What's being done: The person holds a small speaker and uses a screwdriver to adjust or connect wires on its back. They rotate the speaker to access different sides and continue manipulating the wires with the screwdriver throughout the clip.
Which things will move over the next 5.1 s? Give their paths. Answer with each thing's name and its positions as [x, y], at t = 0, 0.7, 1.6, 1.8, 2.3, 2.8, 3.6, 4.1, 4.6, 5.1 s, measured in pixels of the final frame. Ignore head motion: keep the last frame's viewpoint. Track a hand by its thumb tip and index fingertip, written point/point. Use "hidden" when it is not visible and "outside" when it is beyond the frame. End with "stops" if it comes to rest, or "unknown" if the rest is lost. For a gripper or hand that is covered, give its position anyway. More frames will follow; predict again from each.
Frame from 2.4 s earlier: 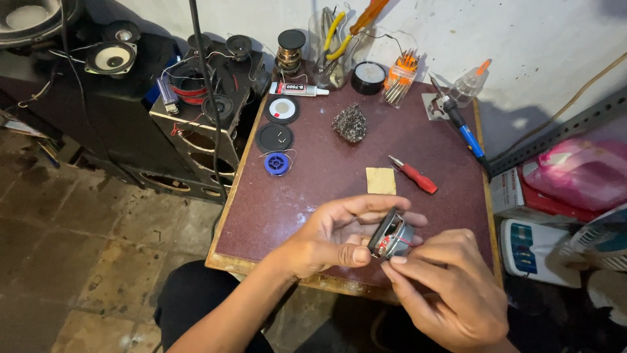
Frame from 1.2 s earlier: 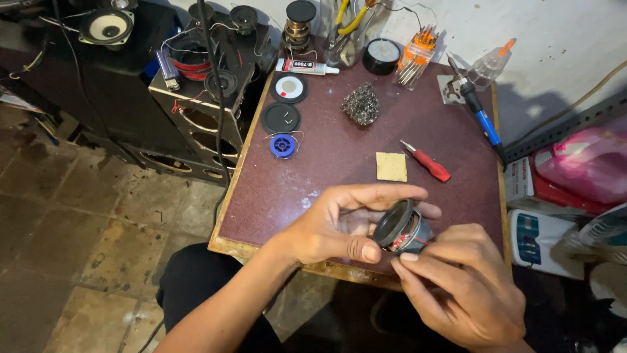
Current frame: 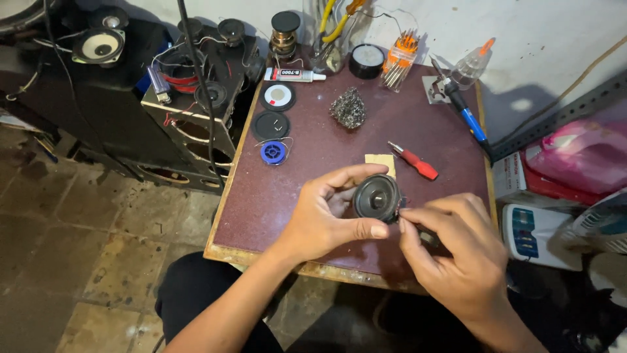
small round black speaker with wires: [377, 199] [356, 209] [362, 204] [361, 204] [356, 201] [358, 157] [356, 172] stops
left hand: [385, 234]/[383, 171] [382, 197]/[371, 205] [394, 213]/[373, 184] [392, 217]/[372, 182] [390, 210]/[368, 186] [394, 151]/[369, 150] [383, 165]/[370, 159] [383, 166]/[374, 157] [386, 171]/[375, 159] [387, 172]/[375, 156]
right hand: [406, 214]/[405, 211] [388, 207]/[387, 205] [385, 213]/[387, 211] [387, 212]/[385, 208] [387, 206]/[391, 212] [389, 166]/[394, 173] [383, 181]/[388, 185] [383, 187]/[384, 176] [383, 182]/[386, 181] [386, 186]/[387, 182]

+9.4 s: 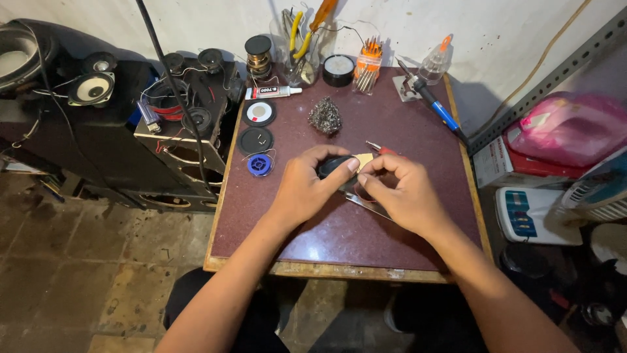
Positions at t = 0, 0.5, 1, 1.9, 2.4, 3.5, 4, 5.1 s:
left hand: [356, 162]/[349, 155] [357, 165]/[350, 155] [359, 167]/[355, 150] [356, 174]/[367, 165] [348, 174]/[361, 157] [349, 171]/[358, 154] [358, 173]/[355, 162] [336, 160]/[357, 155]
right hand: [360, 184]/[356, 178] [367, 179]/[365, 176] [371, 174]/[366, 171] [366, 179]/[366, 175] [367, 174]/[360, 170] [362, 175]/[363, 179] [361, 178]/[365, 176] [355, 180]/[354, 179]

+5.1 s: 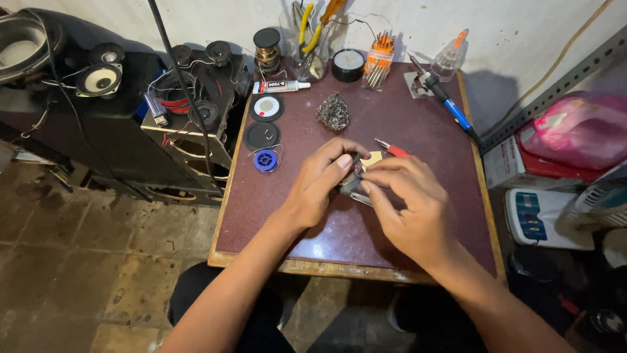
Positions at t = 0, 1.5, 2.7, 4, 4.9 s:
small round black speaker with wires: [349, 176] [353, 191] [386, 169] [390, 169] [389, 174]
left hand: [347, 158]/[368, 153] [345, 143]/[373, 141] [376, 183]/[374, 161] [369, 178]/[373, 172] [363, 166]/[357, 192]
right hand: [366, 179]/[364, 179] [361, 195]/[353, 166] [400, 173]/[382, 141] [382, 185]/[383, 142] [387, 192]/[386, 148]

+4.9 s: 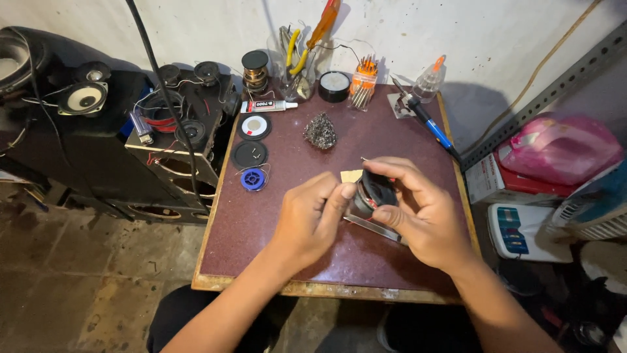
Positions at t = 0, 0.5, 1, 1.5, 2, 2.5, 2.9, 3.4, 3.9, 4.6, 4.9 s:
left hand: [349, 185]/[344, 211] [361, 204]/[361, 197] [358, 203]/[354, 210] [357, 202]/[356, 205] [357, 200]/[358, 198] [355, 200]/[360, 199] [355, 202]/[359, 202] [355, 202]/[358, 198] [355, 202]/[357, 203] [353, 206]/[357, 207] [354, 216]/[355, 218]
right hand: [372, 211]/[371, 167] [379, 210]/[374, 164] [372, 219]/[374, 168] [372, 219]/[374, 168] [375, 215]/[375, 167] [372, 218]/[372, 170] [375, 213]/[367, 171] [379, 205]/[367, 170] [378, 204]/[366, 171] [391, 203]/[368, 172] [398, 200]/[370, 171]

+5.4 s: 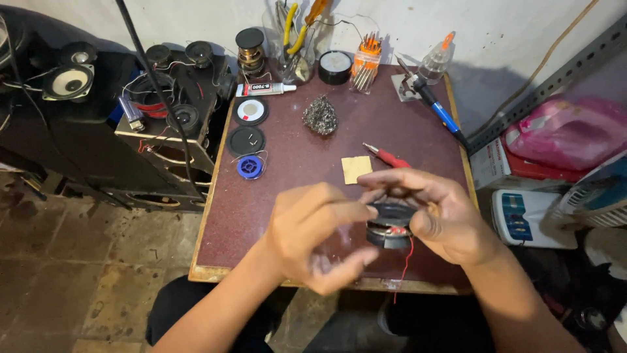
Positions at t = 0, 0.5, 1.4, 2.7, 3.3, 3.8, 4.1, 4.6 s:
small round black speaker with wires: [391, 225] [392, 225] [388, 196] [391, 190] [380, 188] [364, 188] [356, 183] [353, 182]
metal tweezers: [373, 220] [373, 220] [373, 220] [373, 220] [373, 220] [373, 220] [372, 215] [370, 208]
left hand: [375, 252]/[371, 216] [380, 256]/[374, 229] [370, 211]/[364, 209] [368, 199]/[368, 192] [358, 201]/[354, 202] [350, 207]/[349, 212] [345, 200]/[343, 205] [339, 193]/[341, 198]
right hand: [417, 222]/[368, 180] [414, 229]/[366, 182] [398, 206]/[376, 161] [397, 199]/[381, 156] [373, 214]/[369, 165] [362, 208]/[348, 171] [352, 200]/[340, 166] [368, 220]/[377, 201]

